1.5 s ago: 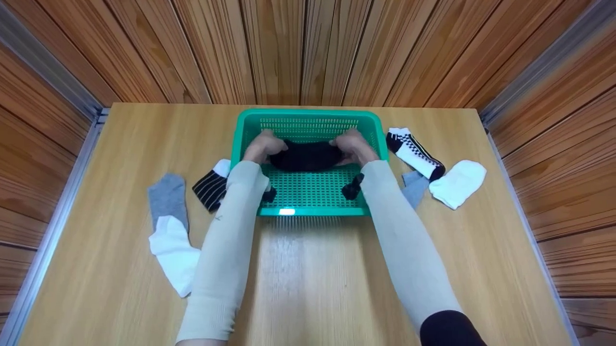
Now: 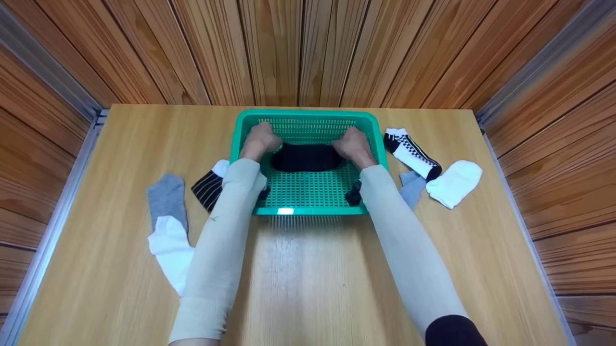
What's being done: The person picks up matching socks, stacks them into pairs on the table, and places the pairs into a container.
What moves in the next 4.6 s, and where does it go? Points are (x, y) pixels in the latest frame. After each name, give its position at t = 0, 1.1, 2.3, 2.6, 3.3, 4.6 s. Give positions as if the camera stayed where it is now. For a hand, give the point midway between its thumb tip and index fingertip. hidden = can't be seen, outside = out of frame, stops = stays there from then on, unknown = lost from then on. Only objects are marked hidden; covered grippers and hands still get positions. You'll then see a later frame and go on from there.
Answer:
white ankle sock: (172, 254) (172, 254) (172, 254) (172, 254) (177, 258) (220, 261)
left hand: (280, 141) (258, 203) (174, 237) (154, 248) (164, 255) (210, 246)
right hand: (344, 145) (336, 180) (234, 272) (215, 257) (193, 247) (231, 234)

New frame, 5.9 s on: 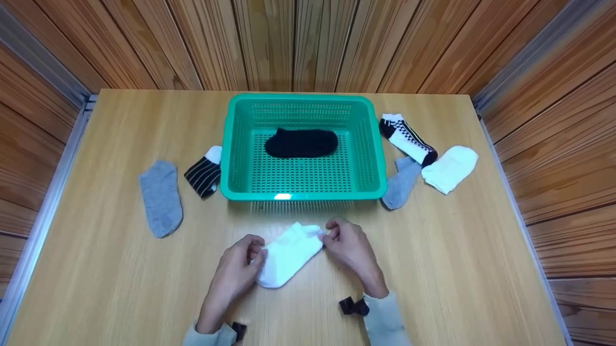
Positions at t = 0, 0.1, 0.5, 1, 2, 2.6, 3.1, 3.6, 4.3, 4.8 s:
white ankle sock: (290, 254) (289, 253) (286, 254) (289, 259) (302, 241) (303, 238) (303, 239) (309, 238) (306, 239) (303, 239)
left hand: (270, 247) (267, 248) (261, 263) (267, 267) (272, 235) (272, 231) (274, 224) (304, 233) (314, 235) (307, 232)
right hand: (327, 233) (327, 230) (311, 226) (312, 233) (336, 226) (340, 226) (343, 226) (338, 228) (318, 230) (319, 228)

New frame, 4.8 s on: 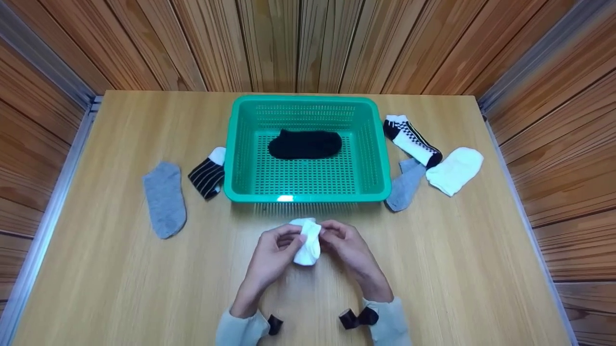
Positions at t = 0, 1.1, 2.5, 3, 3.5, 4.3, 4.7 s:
left hand: (310, 233) (311, 238) (276, 228) (274, 234) (275, 239) (288, 243) (289, 243)
right hand: (322, 230) (317, 227) (340, 231) (340, 234) (339, 238) (343, 230) (338, 235)

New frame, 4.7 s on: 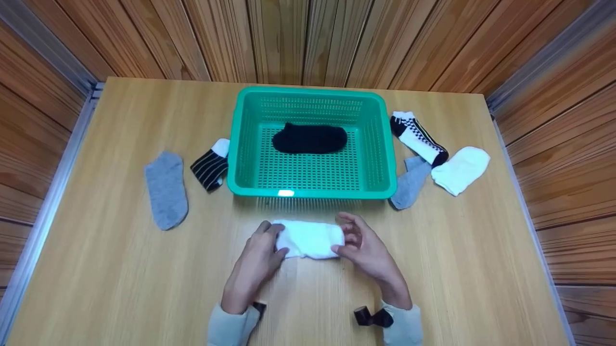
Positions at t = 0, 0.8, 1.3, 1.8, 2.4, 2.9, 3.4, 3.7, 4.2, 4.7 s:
white ankle sock: (461, 170) (461, 170) (461, 170) (461, 170) (459, 171) (458, 172) (458, 180) (467, 178) (452, 202) (359, 248)
left hand: (291, 238) (301, 238) (366, 246) (421, 218) (437, 184) (440, 180) (442, 188) (448, 194) (427, 214) (332, 238)
right hand: (341, 231) (357, 226) (402, 206) (460, 173) unknown

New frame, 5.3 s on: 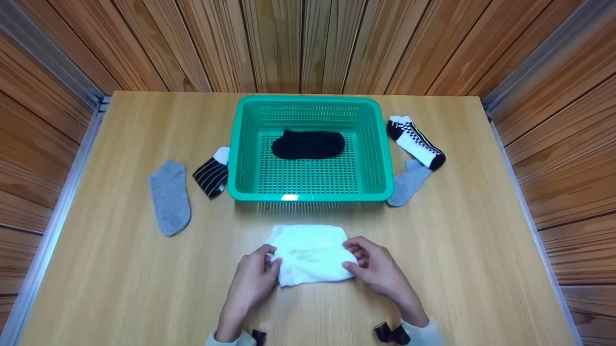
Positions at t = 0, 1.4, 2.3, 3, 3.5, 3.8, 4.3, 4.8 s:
white ankle sock: (314, 266) (314, 273) (314, 256) (310, 246) (310, 244) stops
left hand: (286, 256) (296, 280) (292, 257) (286, 240) (283, 234) (283, 235) (282, 240) (279, 241)
right hand: (348, 256) (344, 276) (347, 254) (348, 242) (349, 230) (351, 229) (349, 233) (346, 230)

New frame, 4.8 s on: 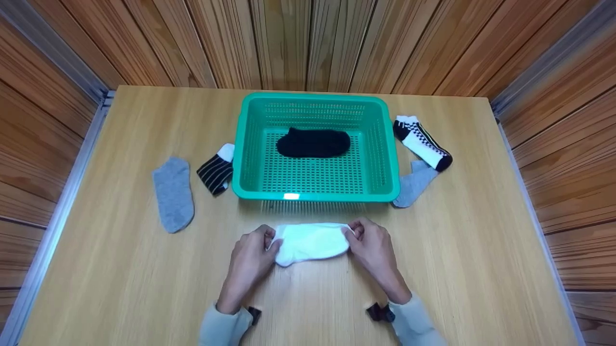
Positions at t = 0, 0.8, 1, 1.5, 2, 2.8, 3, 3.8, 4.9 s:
white ankle sock: (310, 243) (311, 247) (313, 244) (313, 246) (315, 249) (318, 229) (320, 216) (314, 147) (308, 156)
left hand: (282, 240) (288, 240) (291, 242) (292, 239) (291, 244) (290, 222) (290, 208) (289, 139) (295, 148)
right hand: (351, 230) (345, 238) (343, 237) (345, 242) (348, 243) (359, 216) (361, 202) (353, 139) (339, 150)

